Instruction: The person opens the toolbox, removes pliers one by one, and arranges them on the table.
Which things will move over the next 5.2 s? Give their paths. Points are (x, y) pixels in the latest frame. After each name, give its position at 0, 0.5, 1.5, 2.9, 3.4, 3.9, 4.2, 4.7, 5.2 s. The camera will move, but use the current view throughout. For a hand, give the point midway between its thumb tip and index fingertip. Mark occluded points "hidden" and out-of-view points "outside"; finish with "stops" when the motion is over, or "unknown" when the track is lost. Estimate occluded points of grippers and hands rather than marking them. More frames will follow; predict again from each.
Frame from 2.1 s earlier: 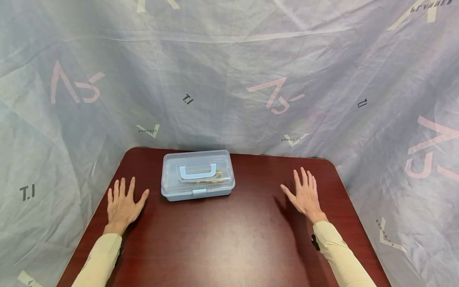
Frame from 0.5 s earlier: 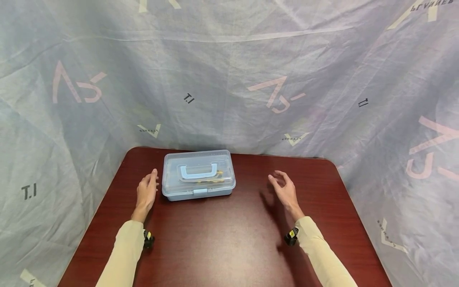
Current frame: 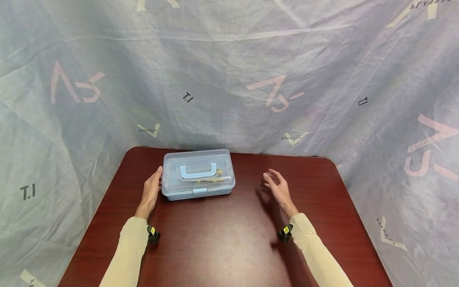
light blue plastic toolbox with clear lid: (198, 175) (202, 175) (218, 177) (223, 187) (224, 194) (224, 199) stops
left hand: (162, 171) (167, 168) (186, 168) (189, 178) (189, 186) (188, 191) (188, 190) (189, 183) (190, 181)
right hand: (267, 173) (259, 173) (253, 171) (258, 182) (260, 191) (261, 196) (263, 198) (268, 212) (255, 224)

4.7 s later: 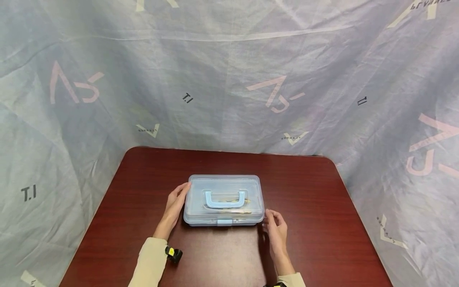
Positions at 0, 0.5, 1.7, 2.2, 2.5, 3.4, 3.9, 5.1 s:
right hand: (268, 212) (255, 224) (226, 224) (227, 225) (227, 226) (228, 234) (228, 233) (260, 220)

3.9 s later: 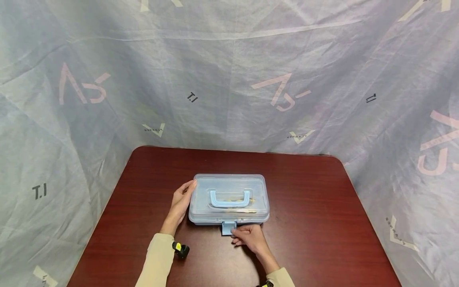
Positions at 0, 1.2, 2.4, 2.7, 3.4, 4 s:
right hand: (233, 233) (265, 220) (267, 207) (268, 204) (269, 181) (270, 160)

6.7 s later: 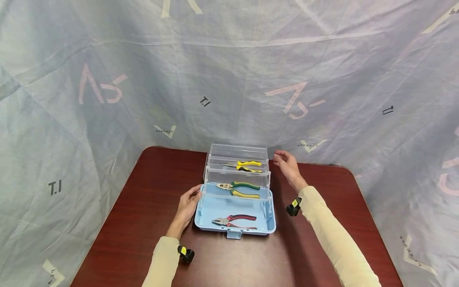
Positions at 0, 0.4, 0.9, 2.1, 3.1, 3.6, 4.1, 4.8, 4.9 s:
yellow and black needle-nose pliers: (242, 166) (242, 166) (242, 166) (239, 165) (263, 154) (280, 160) (291, 180) (292, 203) (292, 203)
right hand: (275, 154) (262, 151) (246, 160) (238, 167) (262, 151) (281, 156) (292, 177) (293, 199) (293, 200)

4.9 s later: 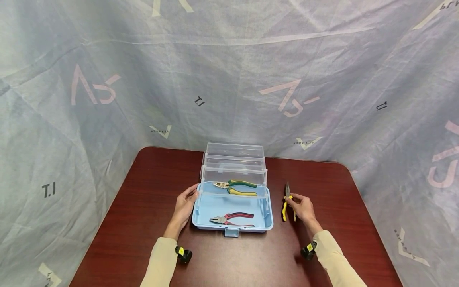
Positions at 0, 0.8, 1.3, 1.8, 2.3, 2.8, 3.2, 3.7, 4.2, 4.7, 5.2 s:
green and yellow combination pliers: (234, 187) (234, 187) (234, 187) (234, 187) (234, 187) (234, 187) (232, 187) (236, 187) (258, 174) (288, 176) (304, 191)
right hand: (289, 197) (291, 195) (282, 181) (265, 173) (246, 178) (232, 186) (229, 189) (231, 187) (255, 173) (286, 172) (302, 186)

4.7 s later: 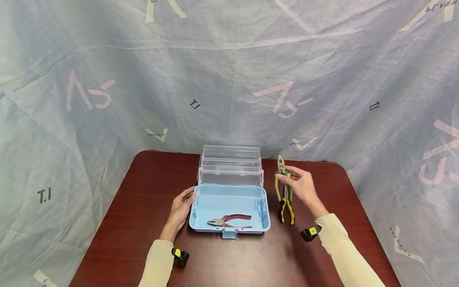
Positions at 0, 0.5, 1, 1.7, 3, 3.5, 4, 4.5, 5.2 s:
green and yellow combination pliers: (283, 176) (299, 191) (304, 201) (304, 206) stops
right hand: (282, 172) (298, 186) (304, 196) (305, 201) (281, 192) (262, 195) (240, 208) (230, 215) (225, 221)

